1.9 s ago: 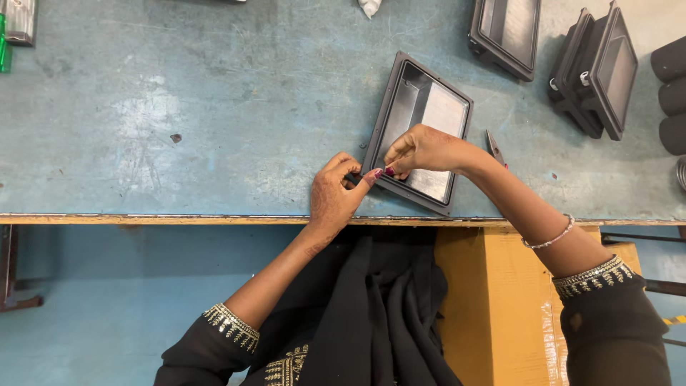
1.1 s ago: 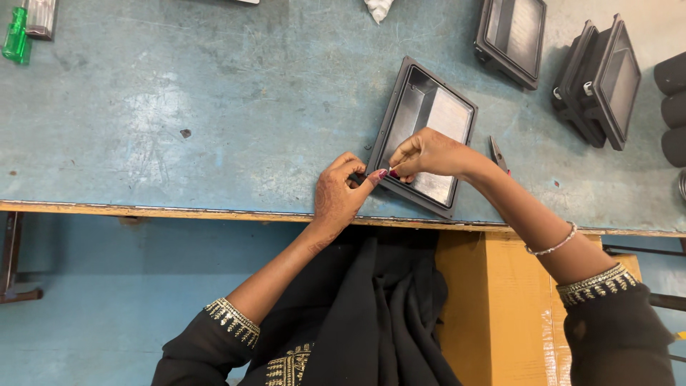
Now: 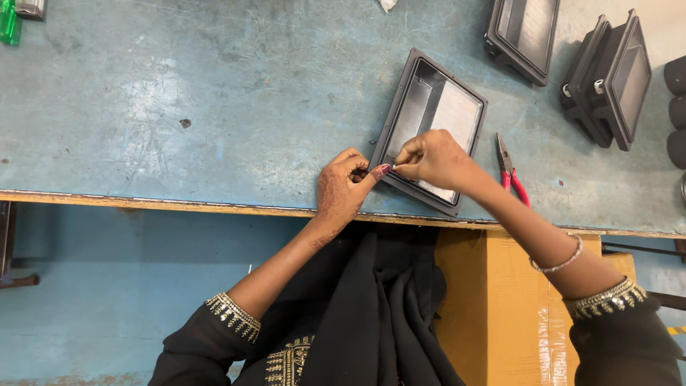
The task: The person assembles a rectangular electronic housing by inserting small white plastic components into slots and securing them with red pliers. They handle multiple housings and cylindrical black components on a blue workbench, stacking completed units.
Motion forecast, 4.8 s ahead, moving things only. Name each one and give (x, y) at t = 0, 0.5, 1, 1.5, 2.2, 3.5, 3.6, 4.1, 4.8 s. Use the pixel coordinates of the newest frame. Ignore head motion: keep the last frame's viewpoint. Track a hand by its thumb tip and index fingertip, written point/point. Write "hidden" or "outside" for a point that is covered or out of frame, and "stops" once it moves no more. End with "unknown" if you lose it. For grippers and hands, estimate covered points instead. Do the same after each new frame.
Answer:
black rectangular housing: (431, 133) (425, 130) (423, 128) (421, 127) (422, 125) (435, 129) (437, 131) (419, 138) (394, 141)
left hand: (388, 168)/(369, 178) (384, 167)/(366, 174) (384, 166)/(363, 174) (384, 167)/(365, 173) (383, 165)/(364, 171) (388, 165)/(368, 167) (388, 165)/(369, 165) (368, 168)/(349, 172) (337, 168)/(326, 177)
right hand: (402, 170)/(400, 166) (401, 164)/(393, 161) (403, 163)/(396, 163) (400, 164)/(390, 161) (401, 164)/(401, 161) (400, 166)/(398, 162) (400, 167)/(397, 164) (369, 165)/(372, 165) (341, 167)/(350, 166)

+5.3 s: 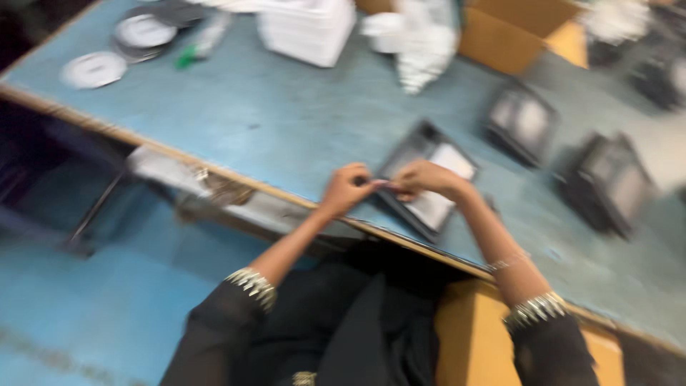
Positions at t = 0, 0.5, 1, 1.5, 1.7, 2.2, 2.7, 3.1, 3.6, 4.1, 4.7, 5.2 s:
black rectangular housing: (427, 180) (436, 175) (442, 180) (433, 182) (435, 184) (436, 186) (436, 190) (448, 183) (442, 186) (441, 182) stops
left hand: (382, 184)/(367, 184) (394, 187)/(379, 186) (400, 190)/(381, 190) (393, 190)/(374, 188) (394, 193)/(375, 190) (396, 192)/(376, 191) (396, 195)/(379, 193) (399, 193)/(382, 195) (395, 196)/(383, 196) (392, 191)/(379, 192) stops
right hand: (395, 192)/(395, 192) (406, 190)/(406, 191) (411, 191)/(414, 192) (402, 188)/(405, 193) (403, 191)/(407, 193) (405, 190)/(410, 194) (406, 192)/(404, 196) (403, 191)/(404, 201) (398, 198)/(398, 199) stops

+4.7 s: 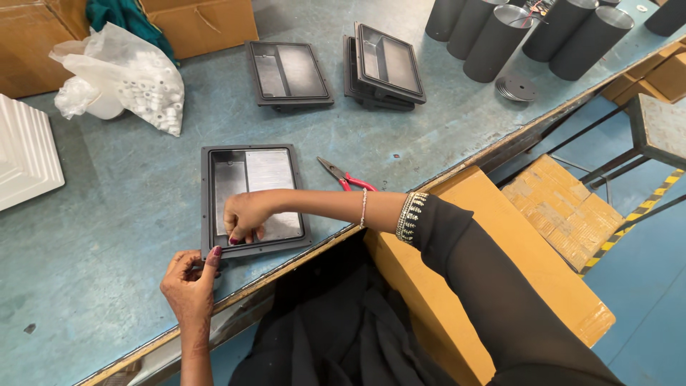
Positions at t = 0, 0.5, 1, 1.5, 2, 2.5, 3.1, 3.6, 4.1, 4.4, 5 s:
right hand: (233, 242)/(236, 241) (233, 243)/(239, 239) (232, 242)/(238, 236) (232, 235)/(235, 236) (232, 240)/(237, 236) (229, 234)/(230, 232) (226, 229)/(227, 228) (227, 234)/(229, 226) (227, 230)/(225, 222) (227, 230)/(229, 228) (227, 234)/(231, 228)

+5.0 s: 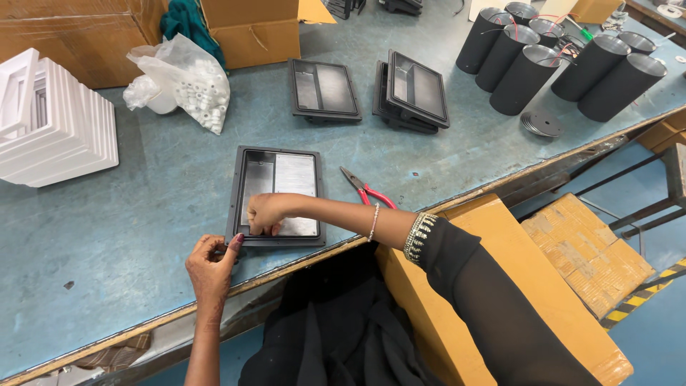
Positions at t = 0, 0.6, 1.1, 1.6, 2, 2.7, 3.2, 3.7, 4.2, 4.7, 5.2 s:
left hand: (240, 237)/(230, 247) (240, 237)/(230, 247) (242, 237)/(232, 246) (243, 238)/(231, 247) (242, 238)/(230, 248) (246, 237)/(233, 247) (225, 239)/(232, 236) (234, 246)/(235, 234) (241, 241)/(241, 232) (240, 241)/(240, 232) (228, 238)/(231, 221)
right hand: (254, 234)/(259, 230) (256, 233)/(248, 217) (257, 233)/(247, 220) (258, 227)/(257, 225) (257, 232)/(255, 222) (260, 230)/(264, 231) (267, 231)/(261, 227) (266, 233)/(261, 226) (265, 228)/(263, 224) (253, 227)/(256, 221) (247, 213)/(252, 208)

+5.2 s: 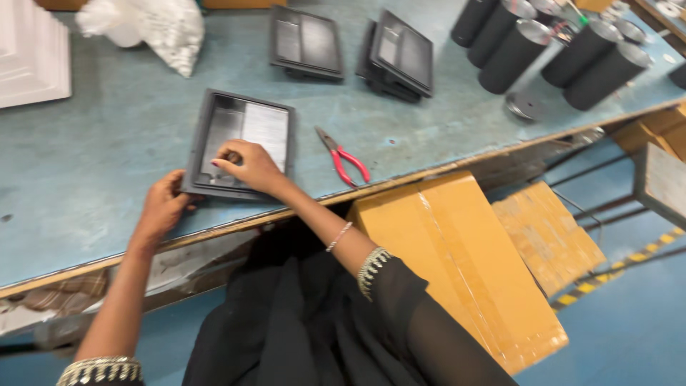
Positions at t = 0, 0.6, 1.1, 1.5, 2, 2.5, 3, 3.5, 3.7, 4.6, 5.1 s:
white plastic cable gland: hidden hidden (158, 167) (203, 162) (213, 152) (221, 152) (221, 150) (215, 154) (220, 159) hidden hidden
small metal nut: hidden hidden (217, 154) (227, 149) (233, 145) hidden hidden hidden hidden hidden hidden
left hand: (194, 189)/(198, 173) (192, 189)/(198, 178) (157, 171)/(158, 164) (202, 168)/(196, 160) (217, 158)/(207, 147) (224, 160)/(213, 147) (219, 160)/(211, 146) (215, 163)/(207, 151) (220, 164)/(211, 153) (104, 8)/(96, 13) outside
right hand: (216, 164)/(222, 160) (215, 162)/(223, 158) (219, 152)/(223, 153) (232, 144)/(231, 146) (240, 143)/(230, 141) (234, 149)/(229, 141) (236, 146)/(229, 146) (233, 148)/(224, 151) (231, 147)/(230, 161) (287, 83)/(281, 95) (314, 83)/(314, 92)

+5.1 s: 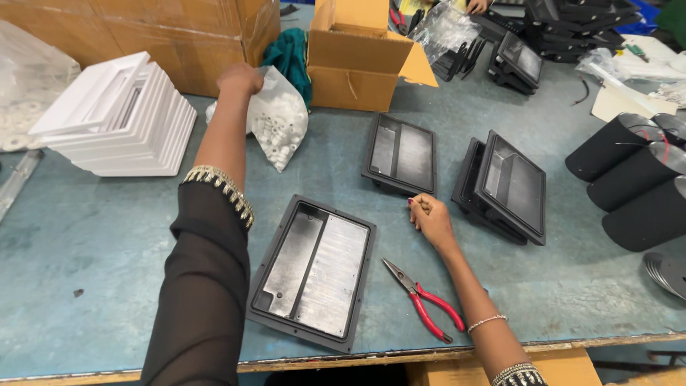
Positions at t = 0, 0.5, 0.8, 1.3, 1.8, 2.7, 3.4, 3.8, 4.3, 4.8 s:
white plastic cable gland: hidden hidden hidden hidden hidden hidden (241, 93) (256, 313) outside outside
left hand: (255, 76)/(249, 75) (281, 100)/(272, 94) (275, 108)/(266, 102) (293, 115)/(286, 107) (286, 119)/(281, 112) (278, 114)/(272, 101) (238, 80)/(241, 87) (230, 306)/(257, 286) outside outside
right hand: (412, 201)/(410, 208) (415, 202)/(413, 210) (417, 203)/(415, 212) (422, 202)/(420, 209) (418, 200)/(417, 209) (420, 200)/(419, 207) (415, 207)/(415, 215) (394, 222)/(400, 210) outside outside

